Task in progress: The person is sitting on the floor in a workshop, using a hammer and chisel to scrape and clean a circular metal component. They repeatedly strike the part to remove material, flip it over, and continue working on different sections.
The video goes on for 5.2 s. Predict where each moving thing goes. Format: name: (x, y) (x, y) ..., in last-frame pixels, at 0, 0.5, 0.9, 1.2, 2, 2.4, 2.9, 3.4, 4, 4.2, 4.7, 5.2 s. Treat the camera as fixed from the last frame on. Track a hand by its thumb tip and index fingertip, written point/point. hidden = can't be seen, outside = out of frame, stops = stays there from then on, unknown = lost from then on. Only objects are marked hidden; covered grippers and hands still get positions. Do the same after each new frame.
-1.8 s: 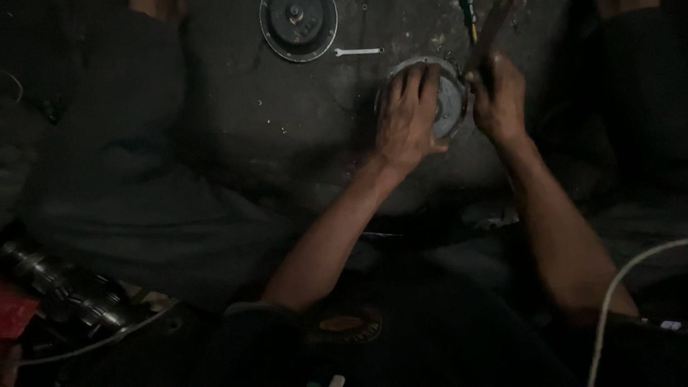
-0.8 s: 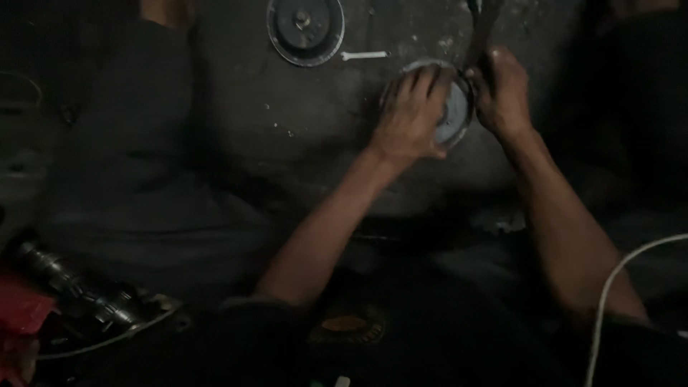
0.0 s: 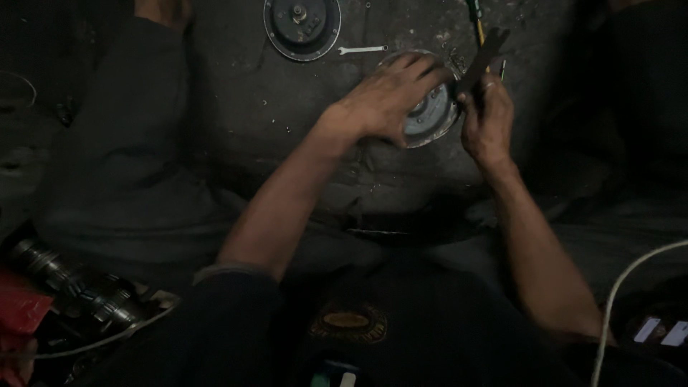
round grey metal housing: (415, 100) (417, 92) (416, 89) (417, 91) (423, 88) (423, 89) (419, 89) (421, 98) (420, 96) (427, 87) (422, 86) (424, 98)
flat metal scraper blade: (480, 62) (493, 56) (495, 62) (500, 72) (515, 79) (519, 50) (490, 45) (496, 73) (501, 66) (502, 40) (493, 38) (491, 70)
left hand: (412, 144)/(451, 70) (413, 142)/(453, 63) (411, 139)/(453, 65) (410, 135)/(453, 62) (414, 139)/(457, 65) (413, 141)/(457, 65) (413, 137)/(454, 64) (412, 135)/(454, 62) (410, 137)/(453, 63) (415, 139)/(458, 65) (430, 136)/(446, 64) (429, 138)/(447, 62)
right hand: (466, 91)/(472, 78) (470, 91)/(480, 80) (473, 86)/(479, 86) (473, 90)/(481, 85) (480, 103)/(489, 108) (484, 79)/(495, 69) (473, 85)/(478, 76) (473, 85)/(481, 76) (476, 81)/(485, 68) (475, 86)/(485, 78) (474, 80)/(482, 71) (472, 90)/(479, 77)

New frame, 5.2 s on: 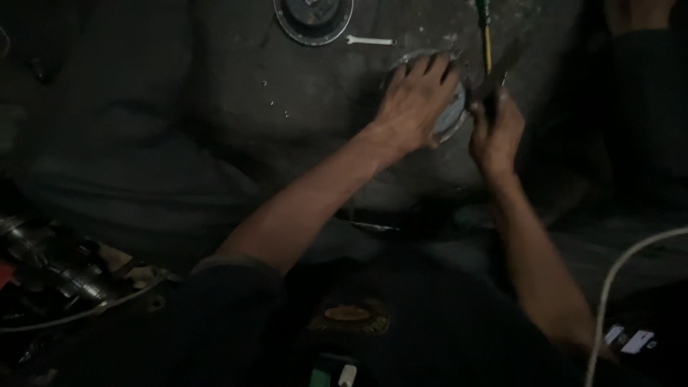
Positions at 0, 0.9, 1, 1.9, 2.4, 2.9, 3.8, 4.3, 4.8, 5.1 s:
flat metal scraper blade: (497, 73) (498, 52) (500, 39) (496, 31) (507, 60) (502, 39) (494, 62) (489, 46) (485, 35) (488, 47)
left hand: (431, 136)/(456, 60) (433, 137)/(456, 61) (433, 138)/(457, 61) (432, 137)/(455, 60) (433, 136)/(456, 60) (431, 134)/(455, 59) (309, 358)/(438, 290) (414, 122)/(424, 31) (426, 134)/(435, 43) (425, 132)/(437, 44)
right hand: (477, 92)/(484, 79) (477, 86)/(484, 79) (479, 81)/(489, 74) (481, 74)/(485, 75) (484, 72)/(489, 65) (484, 76)/(490, 73) (487, 83)/(493, 68) (472, 76)/(480, 69) (468, 69)/(476, 59) (472, 66)/(477, 60)

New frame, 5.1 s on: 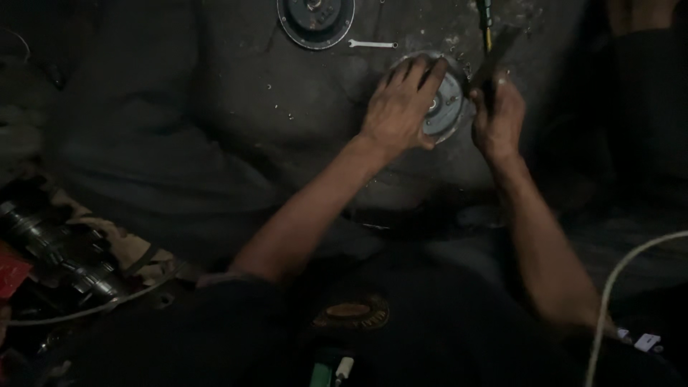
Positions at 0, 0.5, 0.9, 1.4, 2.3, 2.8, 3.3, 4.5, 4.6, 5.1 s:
round grey metal housing: (424, 98) (426, 98) (427, 93) (427, 103) (433, 95) (434, 104) (433, 103) (447, 92) (445, 100) (452, 103)
flat metal scraper blade: (490, 61) (483, 33) (485, 37) (503, 65) (506, 47) (506, 69) (507, 64) (578, 98) (580, 102) (571, 102)
left hand: (428, 142)/(441, 58) (428, 147)/(449, 64) (427, 146)/(450, 65) (427, 145)/(451, 63) (433, 145)/(458, 66) (431, 146)/(458, 65) (429, 145)/(457, 66) (457, 89)/(451, 71) (452, 89)/(448, 72) (450, 138)/(443, 59)
right hand: (474, 79)/(479, 74) (477, 74)/(483, 70) (479, 77)/(482, 71) (484, 78)/(485, 70) (488, 85)/(493, 84) (491, 89)/(491, 85) (489, 94)/(492, 89) (550, 103)/(547, 108) (547, 104)/(547, 106) (523, 120)/(538, 113)

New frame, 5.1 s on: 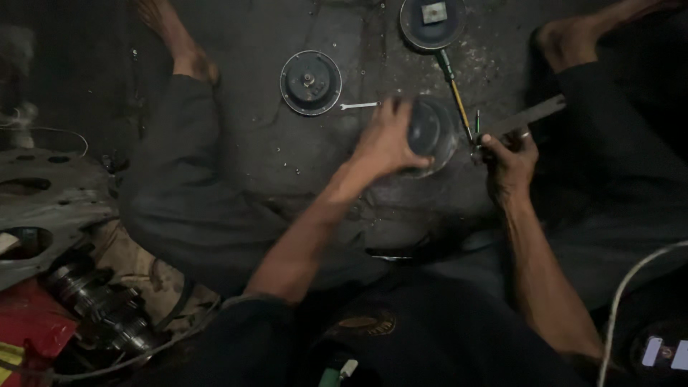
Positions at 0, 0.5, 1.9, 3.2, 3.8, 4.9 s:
round grey metal housing: (421, 135) (413, 138) (413, 141) (411, 147) (411, 149) (411, 142)
flat metal scraper blade: (525, 118) (502, 145) (458, 157) (459, 152) (456, 159) (454, 137)
left hand: (426, 166)/(407, 101) (418, 176)/(425, 107) (416, 180)/(437, 115) (409, 180)/(441, 117) (404, 180)/(442, 122) (400, 184)/(447, 131)
right hand: (487, 140)/(500, 132) (480, 151)/(484, 154) (451, 162)/(456, 143) (452, 152)/(454, 133) stops

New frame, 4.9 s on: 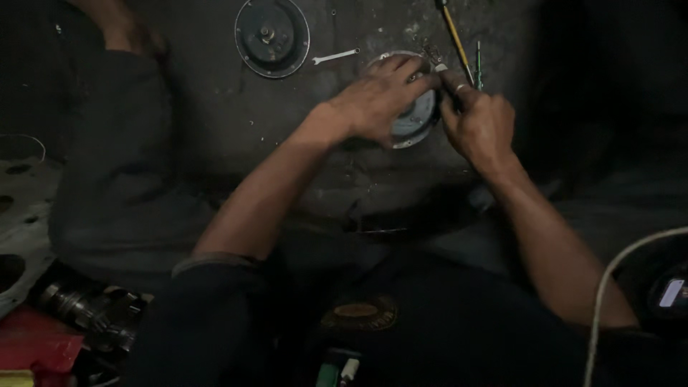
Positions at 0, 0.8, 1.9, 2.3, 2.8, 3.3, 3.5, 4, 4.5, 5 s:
round grey metal housing: (400, 100) (407, 108) (408, 105) (408, 111) (410, 110) (407, 108) (409, 111) (414, 122) (412, 111) (407, 115)
flat metal scraper blade: (449, 88) (462, 116) (461, 108) (462, 126) (462, 111) (464, 101) (461, 118) (470, 127) (465, 111) (460, 116)
left hand: (391, 149)/(440, 83) (411, 148)/(416, 65) (409, 153)/(432, 73) (407, 149)/(433, 70) (407, 152)/(436, 73) (400, 156)/(444, 85) (404, 159)/(442, 75) (417, 158)/(436, 82) (411, 158)/(438, 83) (407, 159)/(435, 82)
right hand: (445, 111)/(446, 88) (448, 117)/(450, 88) (454, 122)/(456, 98) (455, 122)/(456, 94) (454, 123)/(458, 100) (455, 120)/(457, 95) (456, 128)/(458, 103) (465, 125)/(465, 96) (461, 129)/(462, 106) (458, 130)/(460, 113)

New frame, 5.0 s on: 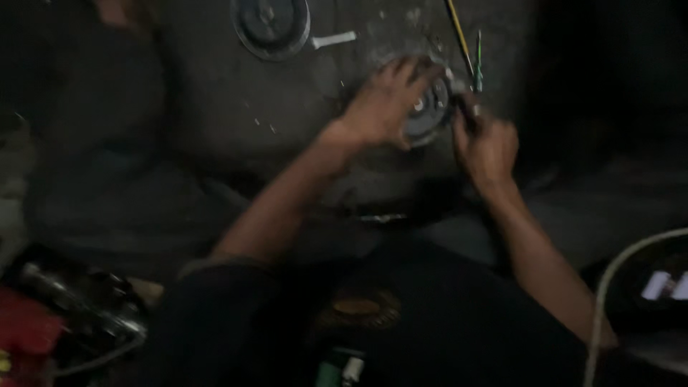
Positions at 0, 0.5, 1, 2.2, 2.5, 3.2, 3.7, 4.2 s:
round grey metal housing: (411, 102) (412, 100) (402, 104) (408, 97) (404, 91) (408, 72) (372, 119) (367, 98)
flat metal scraper blade: (464, 106) (463, 123) (458, 111) (465, 121) (451, 123) (460, 91) (415, 140) (410, 109)
left hand: (408, 147)/(443, 69) (405, 142)/(441, 63) (396, 147)/(441, 74) (382, 128)/(429, 93) (369, 135)/(418, 77) (411, 130)/(431, 56) (379, 150)/(396, 82) (383, 139)/(392, 73)
right hand: (461, 121)/(465, 103) (457, 119)/(461, 94) (452, 116)/(455, 92) (455, 123)/(461, 109) (444, 127)/(447, 102) (448, 105)/(454, 86) (409, 137)/(413, 116) (408, 131)/(416, 119)

